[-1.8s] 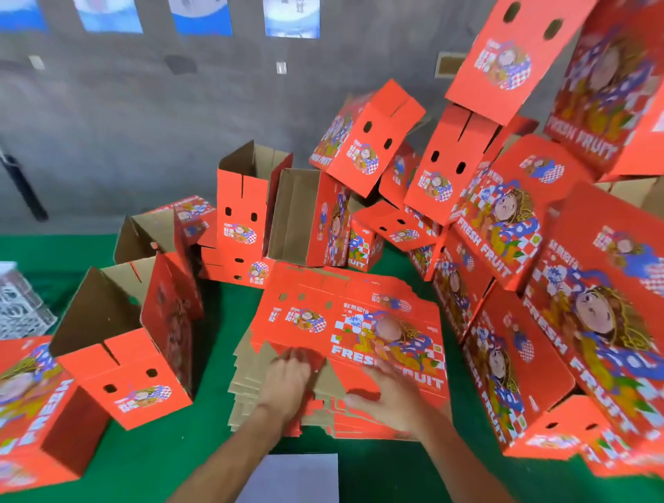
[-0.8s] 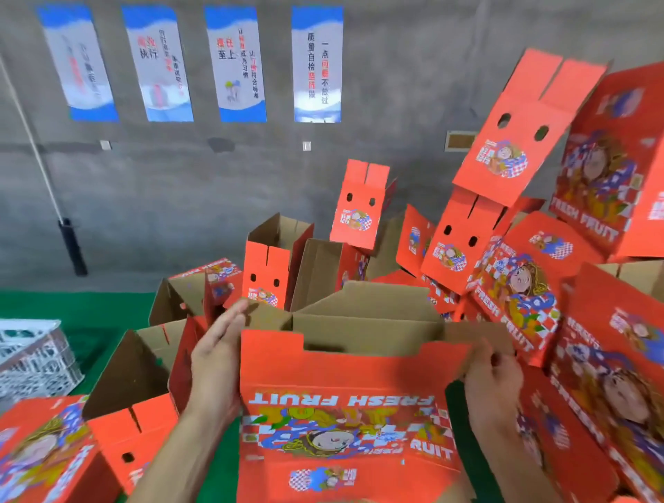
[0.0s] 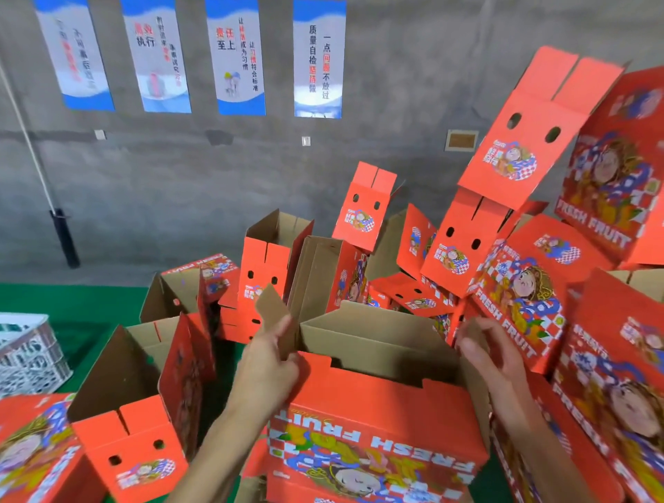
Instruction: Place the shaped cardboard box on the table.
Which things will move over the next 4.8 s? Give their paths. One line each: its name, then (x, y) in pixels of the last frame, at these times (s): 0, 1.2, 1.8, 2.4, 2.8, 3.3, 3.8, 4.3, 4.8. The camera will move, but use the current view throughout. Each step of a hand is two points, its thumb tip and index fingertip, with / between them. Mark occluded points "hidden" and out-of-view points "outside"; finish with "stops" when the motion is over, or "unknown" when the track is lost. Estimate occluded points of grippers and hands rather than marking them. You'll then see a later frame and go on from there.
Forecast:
red fresh fruit cardboard box: (373, 415) (382, 420) (382, 438) (380, 460) (374, 460) (352, 444) (340, 426) (327, 375) (223, 282)
left hand: (296, 354)/(296, 311) (338, 348)/(355, 323) (348, 365)/(354, 358) (343, 365)/(344, 360) (364, 377)/(345, 347) (331, 359)/(311, 334) (292, 346)/(276, 341) (240, 322)/(242, 331) (9, 311)/(89, 303)
right hand: (461, 342)/(460, 336) (426, 355)/(419, 333) (428, 367)/(433, 338) (410, 419)/(408, 379) (457, 379)/(450, 399) (458, 430)/(455, 479) (446, 449)/(437, 443) (422, 407)/(413, 374) (197, 346)/(163, 302)

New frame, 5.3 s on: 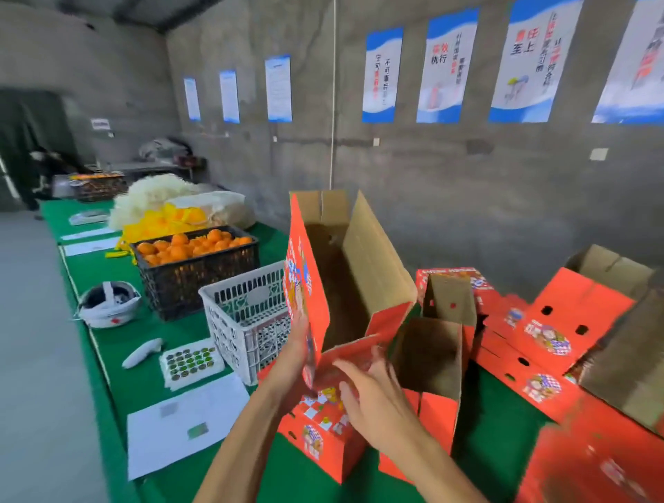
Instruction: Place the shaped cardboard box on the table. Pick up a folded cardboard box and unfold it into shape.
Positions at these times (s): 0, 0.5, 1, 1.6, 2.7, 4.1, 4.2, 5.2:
red fresh fruit cardboard box: (337, 290) (351, 342) (353, 350) stops
left hand: (306, 309)/(328, 327) (317, 323)/(325, 315) (557, 432)/(565, 390) outside outside outside outside outside
right hand: (344, 384)/(332, 359) (358, 392)/(351, 364) (570, 442)/(577, 397) outside unknown

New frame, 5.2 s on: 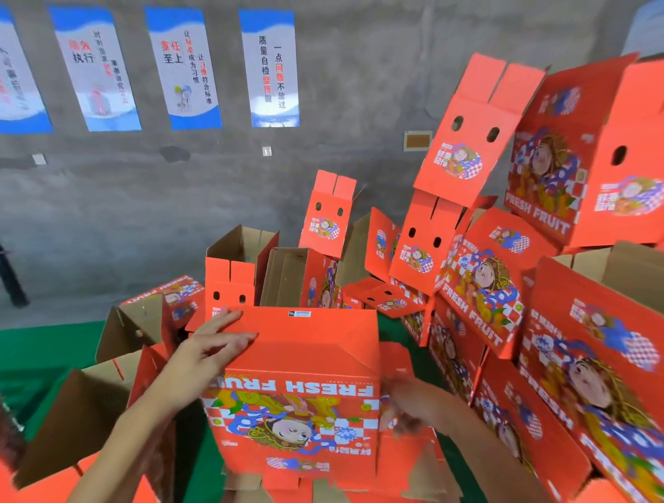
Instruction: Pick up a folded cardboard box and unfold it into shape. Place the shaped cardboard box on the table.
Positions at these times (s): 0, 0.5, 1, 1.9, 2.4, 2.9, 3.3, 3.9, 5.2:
red fresh fruit cardboard box: (296, 394) (278, 361) (155, 274) (62, 371) stops
red fresh fruit cardboard box: hidden hidden (321, 415) (321, 415) (321, 415) (341, 423) (334, 431) (321, 359) (319, 399)
left hand: (244, 343)/(258, 335) (195, 341)/(204, 324) (71, 344)/(61, 312) (180, 374)/(180, 333) (320, 482)/(285, 422) (301, 476)/(283, 437) (290, 462)/(300, 454) (208, 333)/(232, 324) unknown
right hand: (374, 401)/(372, 405) (358, 373)/(347, 370) (129, 366)/(115, 340) (200, 381)/(200, 347) (338, 483)/(348, 439) (353, 498)/(360, 455) (368, 496)/(375, 463) (422, 337)/(436, 312) (421, 328)/(419, 308)

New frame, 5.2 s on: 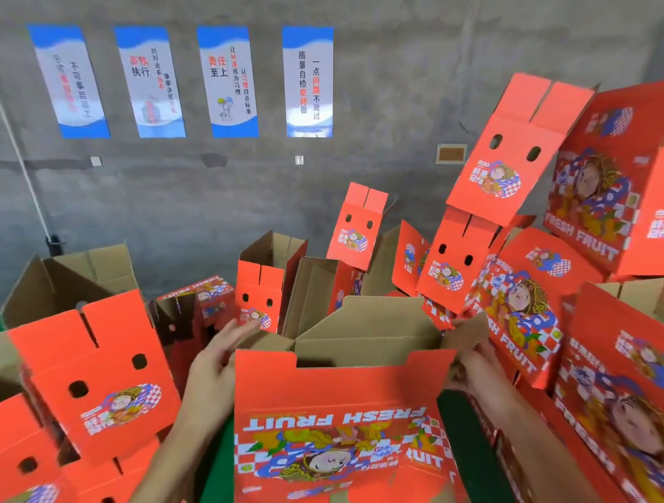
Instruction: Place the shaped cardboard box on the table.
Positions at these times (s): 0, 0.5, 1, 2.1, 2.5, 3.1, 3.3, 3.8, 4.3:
red fresh fruit cardboard box: (342, 410) (346, 417) (376, 406) (394, 444) (394, 444) (348, 440) (324, 404) (271, 251) (280, 178)
right hand: (448, 347)/(447, 326) (464, 340)/(481, 332) (457, 321)/(449, 334) (414, 402)/(428, 385) (479, 344)/(464, 360) (439, 389)/(430, 424) (435, 353)/(412, 374) (306, 284)/(305, 277) (281, 250)/(278, 229)

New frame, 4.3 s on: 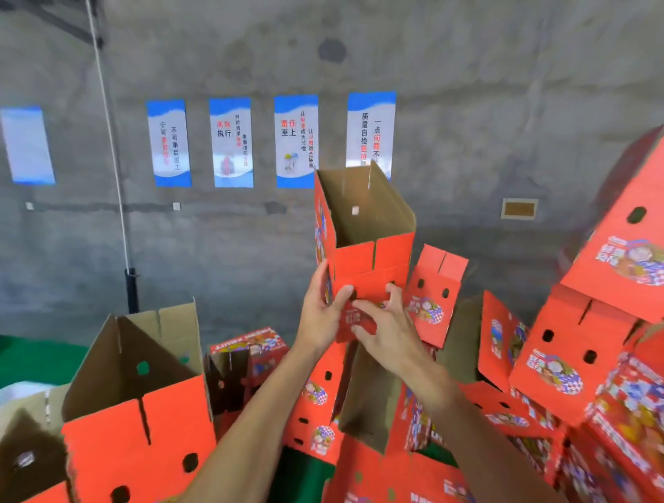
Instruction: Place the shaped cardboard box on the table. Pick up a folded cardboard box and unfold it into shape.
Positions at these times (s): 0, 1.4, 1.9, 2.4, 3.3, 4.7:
red fresh fruit cardboard box: (363, 249) (398, 461) (372, 449) (371, 358) (368, 269) (373, 300)
left hand: (347, 292)/(329, 265) outside outside outside/(335, 453) (378, 314)/(371, 271) outside
right hand: (355, 329)/(353, 302) outside outside (385, 426)/(376, 463) (407, 257)/(404, 269) outside

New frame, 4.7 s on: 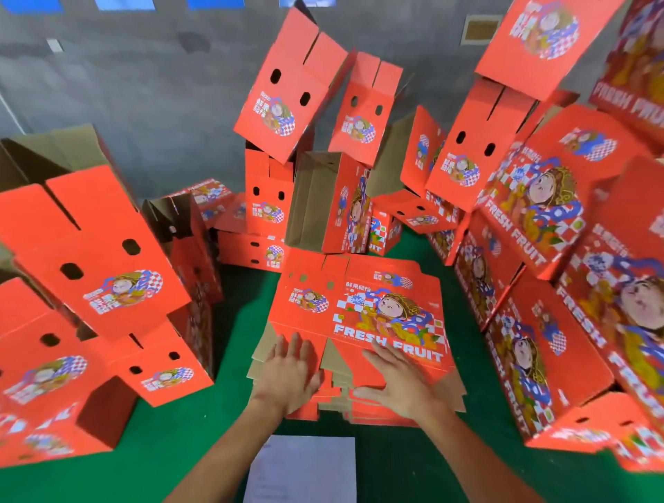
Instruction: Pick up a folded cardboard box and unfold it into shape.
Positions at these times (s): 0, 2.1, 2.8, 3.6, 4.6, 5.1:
red fresh fruit cardboard box: (358, 316) (349, 293) (357, 279) (343, 306) (319, 301) (272, 181)
left hand: (319, 369)/(303, 337) (268, 246)/(256, 211) (294, 240)/(281, 185) (316, 254)/(322, 259) (257, 251)/(271, 237) (154, 167)/(176, 146)
right hand: (352, 387)/(365, 344) (472, 211)/(459, 212) (411, 235)/(398, 224) (354, 272)/(381, 264) (398, 297)/(392, 308) (380, 164)/(373, 146)

